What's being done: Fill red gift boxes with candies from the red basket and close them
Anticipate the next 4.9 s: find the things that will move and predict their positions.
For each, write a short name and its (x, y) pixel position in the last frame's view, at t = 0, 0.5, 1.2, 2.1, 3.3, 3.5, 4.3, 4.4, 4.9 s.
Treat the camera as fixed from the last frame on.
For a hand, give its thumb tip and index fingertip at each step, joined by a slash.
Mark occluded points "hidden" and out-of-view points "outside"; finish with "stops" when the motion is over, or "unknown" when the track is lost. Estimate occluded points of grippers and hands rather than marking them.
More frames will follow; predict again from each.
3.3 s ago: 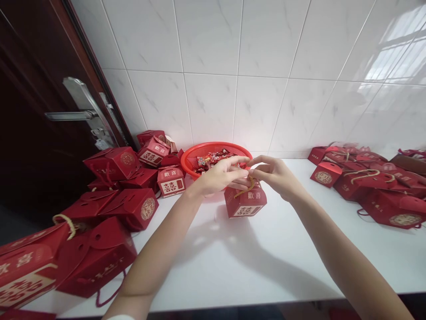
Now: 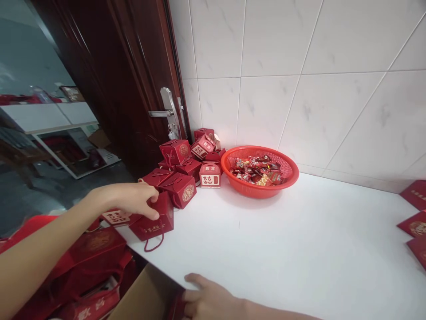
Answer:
red gift box with red cord handles: (152, 220) (150, 221) (234, 207) (264, 210) (271, 232) (275, 229) (274, 240) (278, 243) (278, 246)
left hand: (155, 215)/(146, 210) (164, 212)/(147, 209) (226, 210)/(223, 216) (262, 210)/(246, 221) (263, 220)/(248, 228) (266, 224)/(249, 226) (275, 221)/(270, 225) (274, 230)/(269, 232) (274, 236)/(265, 227)
right hand: outside outside (247, 199)/(243, 201) (262, 211)/(268, 217) (264, 223)/(275, 205) (278, 220)/(282, 212) (276, 203)/(282, 216) (272, 203)/(282, 217) (267, 202)/(275, 213)

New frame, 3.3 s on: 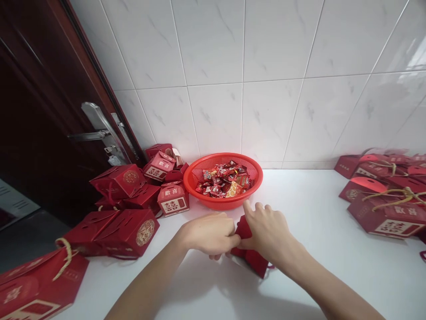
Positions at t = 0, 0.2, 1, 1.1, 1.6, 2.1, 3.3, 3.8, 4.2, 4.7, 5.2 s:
red gift box with red cord handles: (251, 248) (254, 244) (255, 257) (259, 258) (261, 259) (253, 250) (225, 253) stops
left hand: (239, 242)/(224, 259) (242, 245)/(225, 256) (251, 239)/(247, 244) (251, 249)/(248, 253) (254, 255)/(243, 246) (240, 240)/(244, 225) (221, 222)/(223, 223) (216, 183)/(226, 183) (220, 188)/(230, 177) (226, 190)/(228, 181) (226, 175)/(224, 172)
right hand: (242, 241)/(249, 216) (254, 234)/(256, 222) (248, 216)/(256, 230) (244, 217)/(257, 230) (240, 217)/(249, 228) (245, 232)/(245, 223) (237, 206)/(229, 200) (234, 175)/(228, 176) (236, 188)/(226, 188) (239, 188)/(232, 188) (240, 181)/(231, 172)

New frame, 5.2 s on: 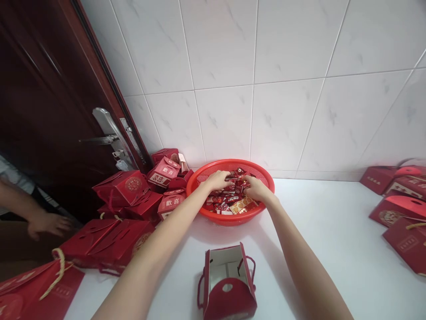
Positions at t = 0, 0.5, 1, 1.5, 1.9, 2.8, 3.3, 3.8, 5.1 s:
handful of red wrapped candies: hidden hidden hidden (238, 182) (241, 180) (254, 172) (248, 174) stops
left hand: (233, 184)/(231, 181) (232, 196)/(234, 194) (231, 192)/(235, 189) (236, 184)/(239, 180) (236, 179)/(239, 179) (239, 188)/(234, 185) (242, 184)/(237, 182) (237, 189)/(243, 179) (236, 176)/(241, 169)
right hand: (248, 192)/(239, 181) (246, 190)/(237, 185) (243, 189)/(238, 184) (242, 185)/(239, 179) (241, 178)/(248, 178) (251, 168)/(253, 171) (242, 177)/(247, 172) (244, 177)/(247, 172) (239, 181)/(243, 172)

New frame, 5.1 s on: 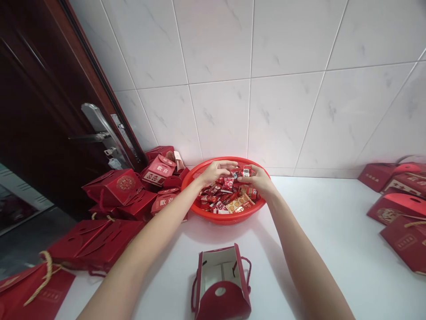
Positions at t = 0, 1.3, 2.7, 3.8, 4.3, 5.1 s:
left hand: (232, 174)/(238, 167) (218, 191)/(215, 185) (233, 174)/(232, 169) (223, 184)/(226, 181) (219, 189)/(220, 191) (217, 187)/(220, 188)
right hand: (236, 179)/(240, 170) (235, 185)/(237, 178) (237, 177)/(241, 172) (248, 169)/(247, 168) (246, 171)/(246, 168) (243, 170)/(243, 169)

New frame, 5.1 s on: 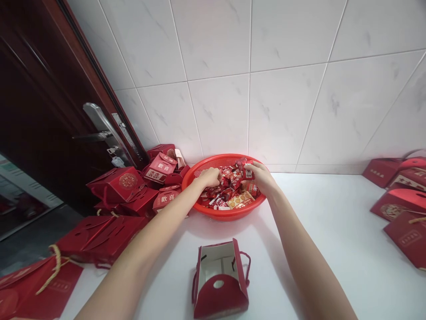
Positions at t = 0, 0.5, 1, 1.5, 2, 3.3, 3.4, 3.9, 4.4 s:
handful of red wrapped candies: (248, 172) (247, 171) (247, 171) (244, 169) (246, 167) (243, 166) (243, 165) (255, 161) (254, 162)
left hand: (218, 184)/(221, 185) (219, 195)/(220, 192) (231, 179)/(230, 178) (237, 167)/(235, 164) (238, 169)/(238, 163) (242, 172)/(238, 168) (243, 174)/(239, 168) (237, 178)/(236, 176) (222, 209)/(228, 197)
right hand: (242, 166)/(242, 165) (242, 167)/(243, 166) (243, 166)/(242, 166) (242, 165)/(241, 163) (239, 166)/(242, 163) (239, 165)/(241, 164) (239, 165)/(240, 163) (248, 161)/(253, 158) (249, 161)/(254, 157)

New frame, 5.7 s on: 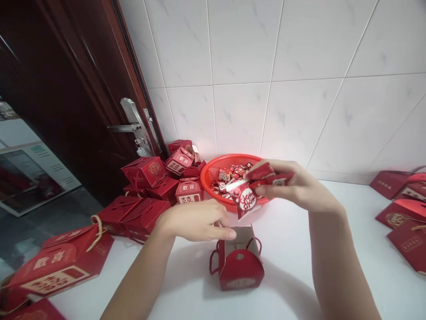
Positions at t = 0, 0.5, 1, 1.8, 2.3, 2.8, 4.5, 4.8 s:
red gift box with red cord handles: (239, 256) (242, 256) (247, 252) (250, 248) (250, 245) (250, 242) (247, 239) (248, 239)
handful of red wrapped candies: (256, 187) (243, 217) (244, 222) (253, 219) (248, 229) (247, 231) (241, 234) (240, 236)
right hand: (256, 190)/(250, 180) (249, 215)/(235, 215) (248, 222)/(236, 225) (261, 225)/(256, 228) (252, 238)/(244, 234) (253, 226)/(254, 225) (254, 224)/(250, 224) (257, 227)/(249, 232)

